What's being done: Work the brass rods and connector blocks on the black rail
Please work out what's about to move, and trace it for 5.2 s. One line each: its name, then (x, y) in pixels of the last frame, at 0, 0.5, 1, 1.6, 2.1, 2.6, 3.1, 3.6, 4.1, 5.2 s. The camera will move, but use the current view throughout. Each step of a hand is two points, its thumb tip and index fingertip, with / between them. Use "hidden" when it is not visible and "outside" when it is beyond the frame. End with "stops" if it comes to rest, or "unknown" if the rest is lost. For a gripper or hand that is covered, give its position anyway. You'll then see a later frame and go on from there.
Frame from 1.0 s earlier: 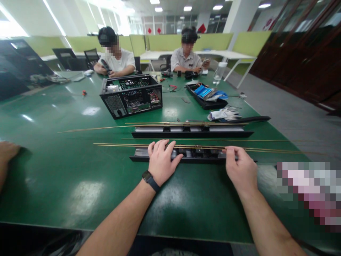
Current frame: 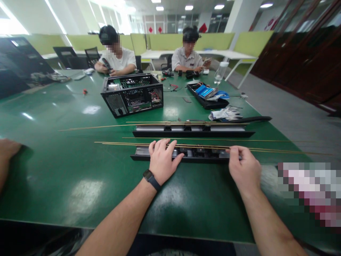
long thin brass rod: (210, 148) (204, 147) (212, 148) (210, 148) (203, 147) (212, 148) (205, 148) (210, 148) stops
right hand: (233, 148)/(230, 149) (224, 150)/(222, 148) (236, 148)/(231, 148) (232, 148)/(229, 148) (223, 150)/(220, 148) (236, 148)/(231, 148) (225, 150)/(222, 148) (233, 148)/(229, 148) (237, 148)/(232, 149) (236, 148)/(231, 148)

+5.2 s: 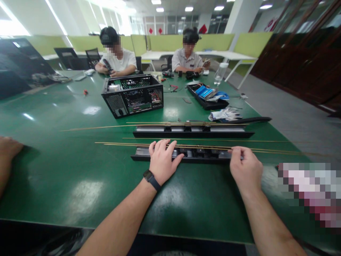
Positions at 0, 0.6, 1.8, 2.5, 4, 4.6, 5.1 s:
right hand: (237, 148)/(231, 149) (231, 149)/(228, 148) (229, 149)/(226, 148) (236, 148)/(232, 148) (233, 148)/(230, 148) (230, 149)/(226, 148) (235, 149)/(231, 148)

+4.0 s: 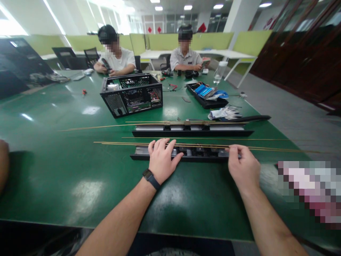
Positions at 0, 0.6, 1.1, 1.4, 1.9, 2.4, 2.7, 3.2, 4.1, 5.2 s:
long thin brass rod: (210, 147) (207, 146) (211, 147) (211, 147) (206, 147) (207, 147) (211, 147) (212, 147) (216, 147) (201, 146)
right hand: (232, 147)/(229, 147) (228, 147)/(225, 147) (234, 147)/(230, 147) (234, 147)/(229, 147) (227, 148)/(225, 147) (229, 147)/(225, 147) (234, 147)/(230, 147) (238, 147)/(233, 147) (244, 147)/(239, 148) (220, 150)/(219, 148)

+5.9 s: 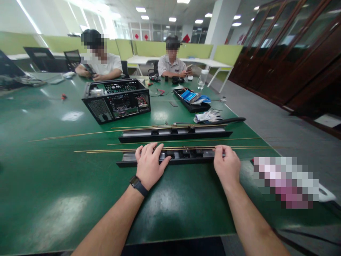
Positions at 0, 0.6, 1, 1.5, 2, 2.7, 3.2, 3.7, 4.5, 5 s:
right hand: (218, 147)/(215, 148) (211, 148)/(210, 148) (211, 148)/(208, 148) (211, 148)/(208, 148) (218, 147)/(214, 148) (212, 148)/(210, 148) (216, 147)/(212, 148) (215, 147)/(211, 148) (219, 147)/(216, 148) (213, 148)/(210, 148)

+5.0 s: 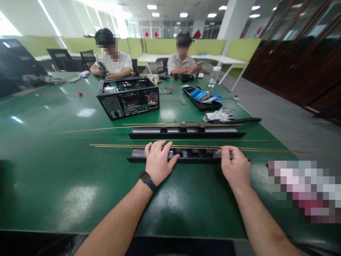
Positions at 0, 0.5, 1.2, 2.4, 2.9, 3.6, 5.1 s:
long thin brass rod: (203, 148) (204, 148) (209, 149) (208, 149) (196, 149) (208, 148) (189, 148)
right hand: (225, 148)/(221, 149) (226, 148)/(223, 149) (234, 147)/(229, 149) (233, 148)/(229, 150) (217, 150)/(214, 149) (235, 148)/(231, 149) (219, 149)/(215, 148)

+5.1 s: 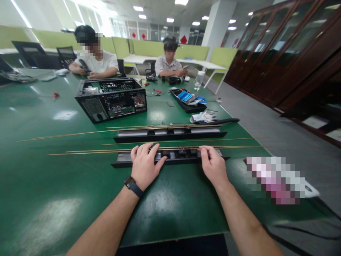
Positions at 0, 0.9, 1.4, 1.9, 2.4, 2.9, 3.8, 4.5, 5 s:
long thin brass rod: (176, 149) (179, 148) (179, 147) (180, 148) (180, 148) (180, 147) (173, 147) (164, 148) (163, 148)
left hand: (164, 156)/(160, 145) (163, 154)/(161, 146) (159, 150)/(161, 149) (155, 149)/(157, 150) (142, 152)/(145, 148) (143, 151)/(145, 150) (136, 151)/(137, 150) (123, 151)/(124, 151) (122, 151)/(124, 151)

